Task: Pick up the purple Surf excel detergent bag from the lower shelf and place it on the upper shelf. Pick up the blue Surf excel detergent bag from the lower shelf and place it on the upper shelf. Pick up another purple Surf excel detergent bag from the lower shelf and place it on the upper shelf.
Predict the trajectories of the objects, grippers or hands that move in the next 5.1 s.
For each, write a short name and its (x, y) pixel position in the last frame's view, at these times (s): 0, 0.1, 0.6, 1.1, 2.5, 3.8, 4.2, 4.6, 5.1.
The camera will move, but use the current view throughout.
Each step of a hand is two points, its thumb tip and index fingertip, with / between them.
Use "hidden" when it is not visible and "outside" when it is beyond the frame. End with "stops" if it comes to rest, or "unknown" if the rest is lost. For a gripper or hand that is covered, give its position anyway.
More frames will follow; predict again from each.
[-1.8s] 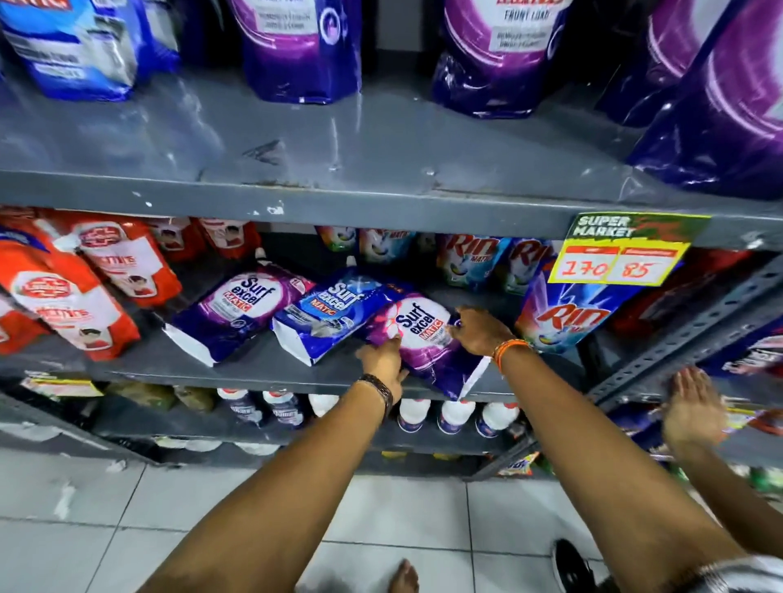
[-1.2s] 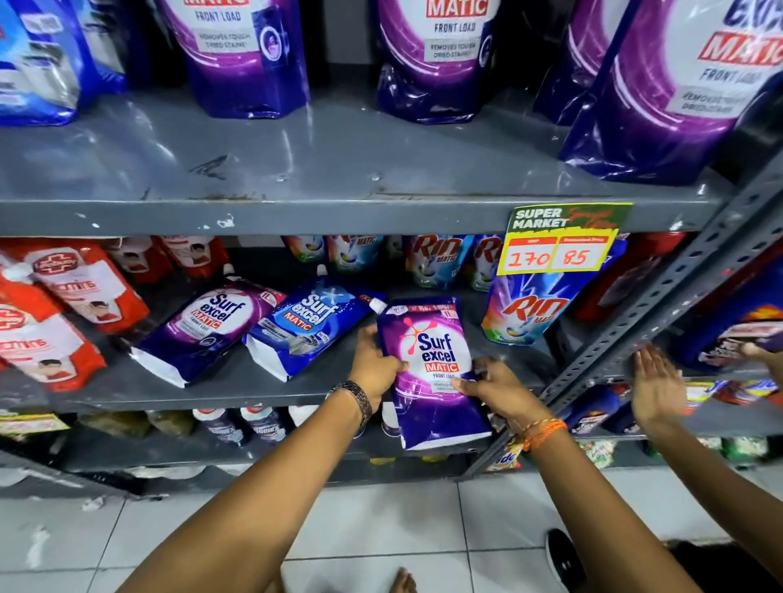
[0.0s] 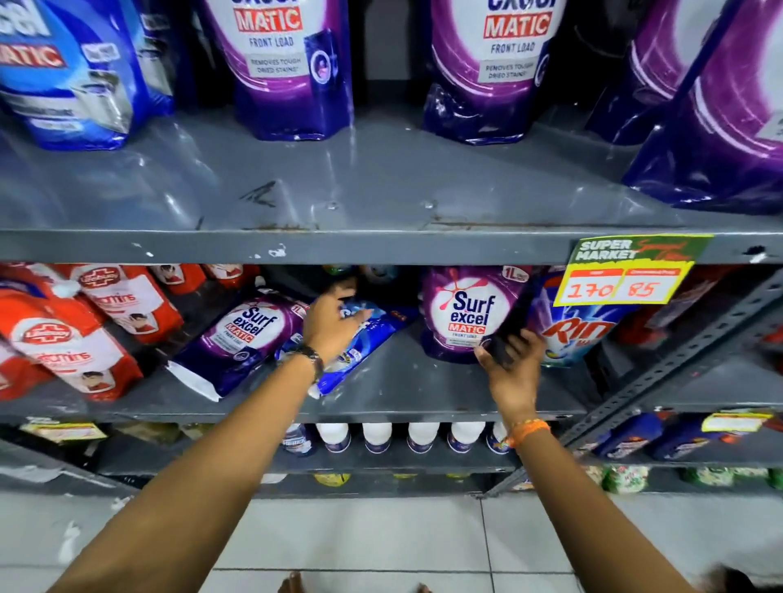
blue Surf excel detergent pouch: (355, 342) (336, 341) (338, 343) (335, 359) (343, 304) stops
purple Surf excel detergent pouch: (242, 339) (242, 339) (242, 339) (242, 339) (238, 340) (184, 300) (182, 302) (181, 287) (181, 287)
left hand: (370, 315)/(356, 292) (327, 316)/(317, 304) (297, 344)/(295, 333) (318, 388)/(320, 366) (210, 325)/(198, 328) (199, 334)/(161, 296) (202, 338)/(164, 293) (224, 378)/(195, 340) (426, 368)/(403, 315)
right hand: (474, 357)/(513, 336) (460, 372)/(489, 356) (359, 344)/(370, 349) (362, 362)/(366, 352) (299, 359)/(302, 351) (230, 316)/(253, 279) (232, 320)/(257, 278) (362, 367)/(365, 347) (469, 350)/(506, 321)

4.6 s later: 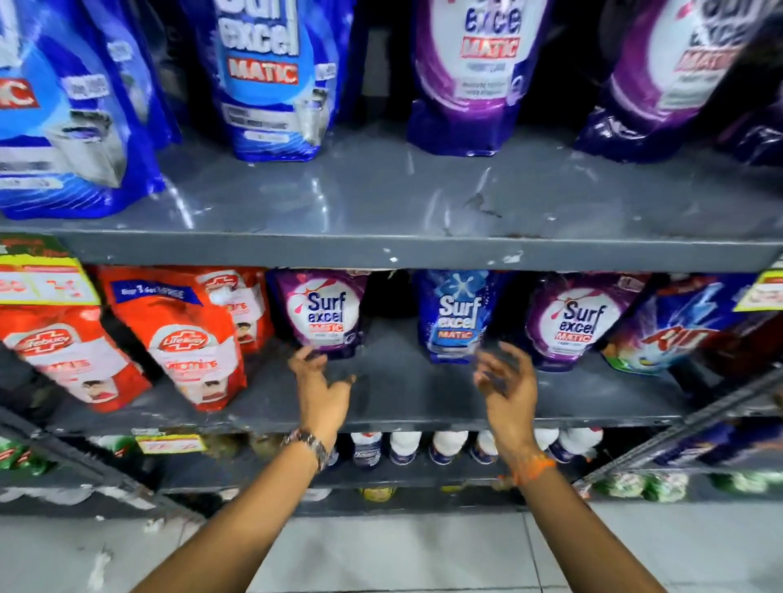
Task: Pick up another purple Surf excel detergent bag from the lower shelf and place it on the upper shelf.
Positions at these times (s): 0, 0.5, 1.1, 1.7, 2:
purple Surf excel detergent pouch: (577, 318) (567, 322) (561, 339) (357, 346) (330, 340)
left hand: (349, 384)/(319, 347) (540, 375)/(507, 323) (537, 388)/(501, 338) (342, 409)/(312, 360) (308, 403)/(283, 353)
right hand: (488, 373)/(493, 353) (576, 357)/(605, 329) (574, 372)/(590, 335) (376, 387)/(387, 349) (342, 379)/(358, 339)

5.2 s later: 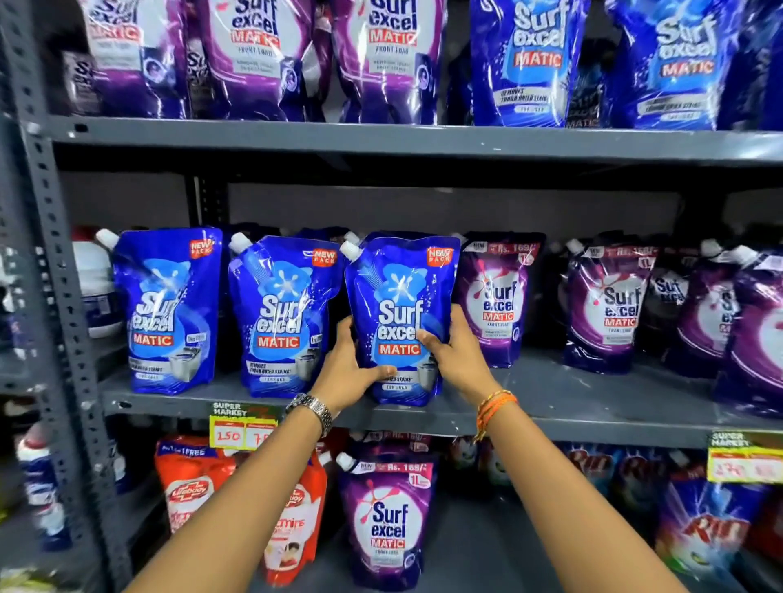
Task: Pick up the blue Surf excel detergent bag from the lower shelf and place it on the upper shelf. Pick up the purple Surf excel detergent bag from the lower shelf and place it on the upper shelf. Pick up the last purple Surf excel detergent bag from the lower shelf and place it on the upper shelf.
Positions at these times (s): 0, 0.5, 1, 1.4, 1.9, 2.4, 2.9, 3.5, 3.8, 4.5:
purple Surf excel detergent pouch: (388, 521) (388, 521) (387, 518) (401, 549) (503, 465) (537, 314) (532, 323) (527, 328) stops
purple Surf excel detergent pouch: (389, 443) (389, 443) (389, 443) (389, 443) (389, 443) (389, 443) (389, 443) (389, 443) (388, 482) (413, 530)
left hand: (399, 373)/(362, 316) (352, 527)/(336, 495) (388, 583)/(347, 531) outside/(365, 563) (503, 565)/(445, 473) (539, 384)/(485, 337) (530, 397)/(476, 343) (392, 566)/(366, 515) (385, 538)/(342, 494) (411, 584)/(381, 542)
right hand: (417, 332)/(432, 311) (470, 480)/(482, 465) (409, 538)/(415, 514) (426, 564)/(431, 548) (538, 477)/(538, 452) (563, 322)/(566, 310) (559, 330)/(573, 315) (497, 489)/(515, 490) (408, 489)/(418, 466) (431, 524)/(434, 511)

